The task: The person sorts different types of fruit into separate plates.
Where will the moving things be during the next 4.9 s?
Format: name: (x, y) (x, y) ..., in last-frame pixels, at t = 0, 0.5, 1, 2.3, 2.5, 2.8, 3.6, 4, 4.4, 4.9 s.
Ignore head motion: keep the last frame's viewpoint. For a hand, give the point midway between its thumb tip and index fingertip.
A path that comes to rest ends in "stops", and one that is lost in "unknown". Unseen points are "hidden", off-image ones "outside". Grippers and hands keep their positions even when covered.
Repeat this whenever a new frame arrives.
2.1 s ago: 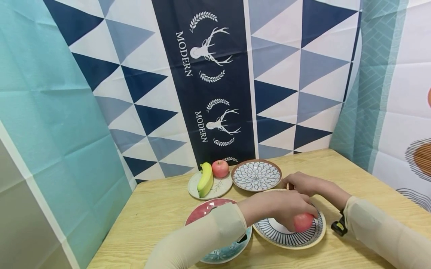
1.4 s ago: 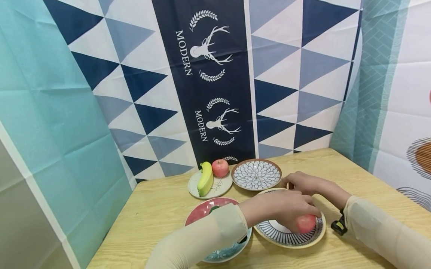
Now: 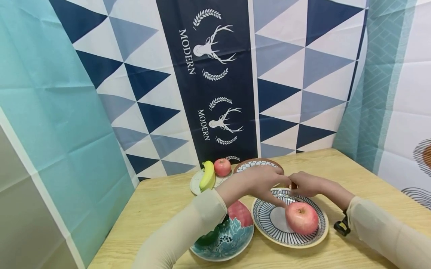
red apple: (222, 167) (222, 167) (222, 167) (222, 167) (222, 167) (222, 167) (227, 167) (227, 167) (229, 166) (231, 162)
left hand: (295, 198) (277, 181) (268, 171) (247, 163) (246, 163) (244, 165) (237, 168) (238, 169) (238, 169) (241, 165)

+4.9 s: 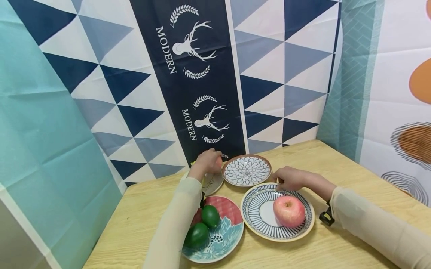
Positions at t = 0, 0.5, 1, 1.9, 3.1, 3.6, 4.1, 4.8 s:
red apple: (215, 162) (222, 161) (235, 162) (252, 176) (263, 200) (264, 203) (264, 203) (261, 202)
left hand: (229, 163) (236, 161) (250, 164) (267, 179) (277, 204) (280, 205) (282, 203) (277, 192)

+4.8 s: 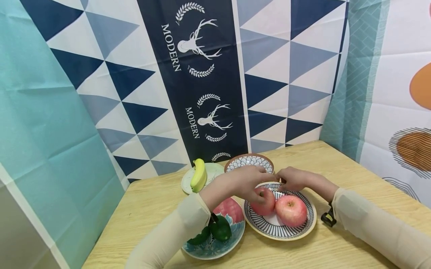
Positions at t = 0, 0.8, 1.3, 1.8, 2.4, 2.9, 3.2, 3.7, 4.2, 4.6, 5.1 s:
left hand: (279, 192) (265, 171) (248, 166) (241, 164) (234, 165) (224, 163) (218, 163) (209, 163) (209, 168) stops
right hand: (285, 189) (285, 190) (284, 190) (282, 178) (278, 161) (275, 161) stops

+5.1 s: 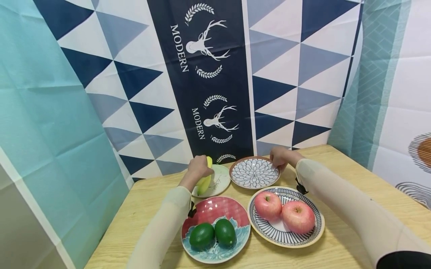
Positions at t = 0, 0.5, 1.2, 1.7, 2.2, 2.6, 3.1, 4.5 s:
yellow banana: (206, 176) (215, 168) (245, 164) (257, 172) (262, 175) (262, 175) (258, 177) (258, 177)
left hand: (216, 169) (229, 162) (255, 165) (265, 172) (270, 176) (272, 174) (268, 171) (216, 172)

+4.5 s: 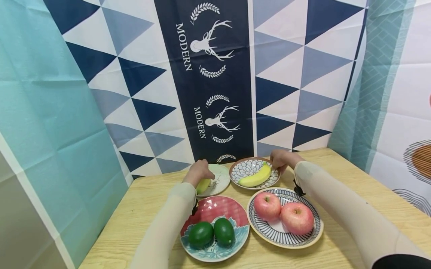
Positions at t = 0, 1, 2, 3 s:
yellow banana: (204, 182) (209, 175) (232, 162) (247, 166)
left hand: (217, 172) (218, 169) (244, 161) (257, 166)

